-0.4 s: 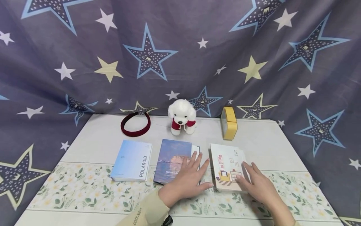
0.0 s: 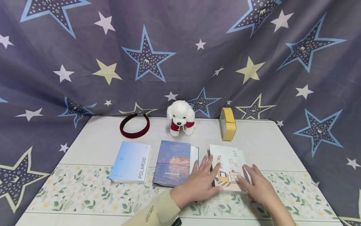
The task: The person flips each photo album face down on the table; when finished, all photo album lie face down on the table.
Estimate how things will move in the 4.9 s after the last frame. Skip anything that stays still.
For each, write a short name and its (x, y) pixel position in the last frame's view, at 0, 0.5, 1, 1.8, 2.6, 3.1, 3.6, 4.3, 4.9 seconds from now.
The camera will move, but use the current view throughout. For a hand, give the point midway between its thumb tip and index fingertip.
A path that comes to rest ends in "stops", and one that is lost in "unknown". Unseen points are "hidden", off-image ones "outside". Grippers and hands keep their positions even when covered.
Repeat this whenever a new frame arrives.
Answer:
white illustrated photo album: (228, 168) (228, 168) (228, 168) (228, 167) (226, 165) (225, 164) (225, 161) (218, 163) (224, 162)
left hand: (218, 173) (223, 176) (220, 177) (216, 177) (214, 171) (219, 167) (219, 165) (212, 157) (209, 158)
right hand: (236, 170) (238, 166) (245, 161) (250, 158) (244, 156) (229, 160) (221, 157) (220, 160) (232, 160)

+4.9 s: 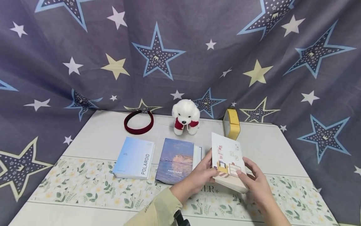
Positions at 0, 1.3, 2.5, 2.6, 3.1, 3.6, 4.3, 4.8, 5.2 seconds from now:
left hand: (214, 158) (220, 174) (211, 174) (206, 172) (184, 167) (180, 168) unknown
right hand: (236, 161) (240, 166) (223, 164) (219, 165) (200, 168) (192, 169) (196, 162) (201, 159) (203, 157)

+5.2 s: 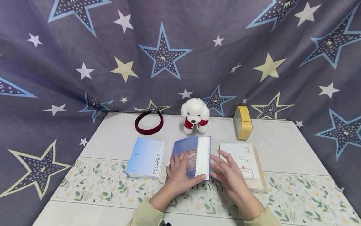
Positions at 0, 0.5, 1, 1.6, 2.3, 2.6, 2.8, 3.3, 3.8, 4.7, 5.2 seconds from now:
purple seascape photo album: (191, 159) (196, 156) (195, 152) (194, 156) (192, 156) (192, 153) (192, 154) (192, 157) (193, 158) (192, 161) (192, 161)
left hand: (192, 161) (196, 159) (194, 155) (187, 152) (178, 149) (175, 149) (175, 151) (175, 156) (176, 158) (176, 167) (158, 157)
right hand: (213, 156) (205, 157) (195, 162) (194, 164) (199, 161) (201, 159) (202, 159) (203, 159) (201, 161) (187, 168) (178, 169)

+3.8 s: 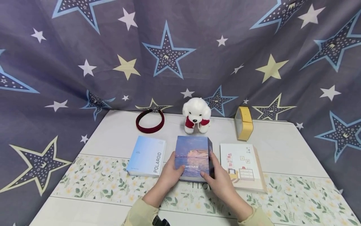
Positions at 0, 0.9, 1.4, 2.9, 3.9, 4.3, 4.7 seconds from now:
left hand: (177, 157) (177, 166) (160, 155) (137, 152) stops
right hand: (202, 160) (188, 168) (180, 168) (160, 162) stops

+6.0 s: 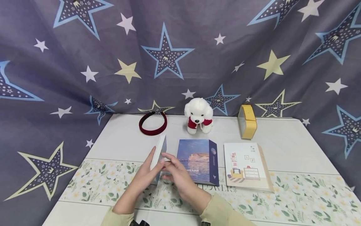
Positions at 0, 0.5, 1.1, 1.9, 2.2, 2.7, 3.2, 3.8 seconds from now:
light blue Polaroid photo album: (159, 158) (155, 158) (152, 158) stops
left hand: (155, 152) (148, 150) (136, 149) (135, 157) stops
right hand: (159, 157) (156, 166) (162, 164) (160, 165) (159, 164) (159, 165) (158, 166) (157, 168)

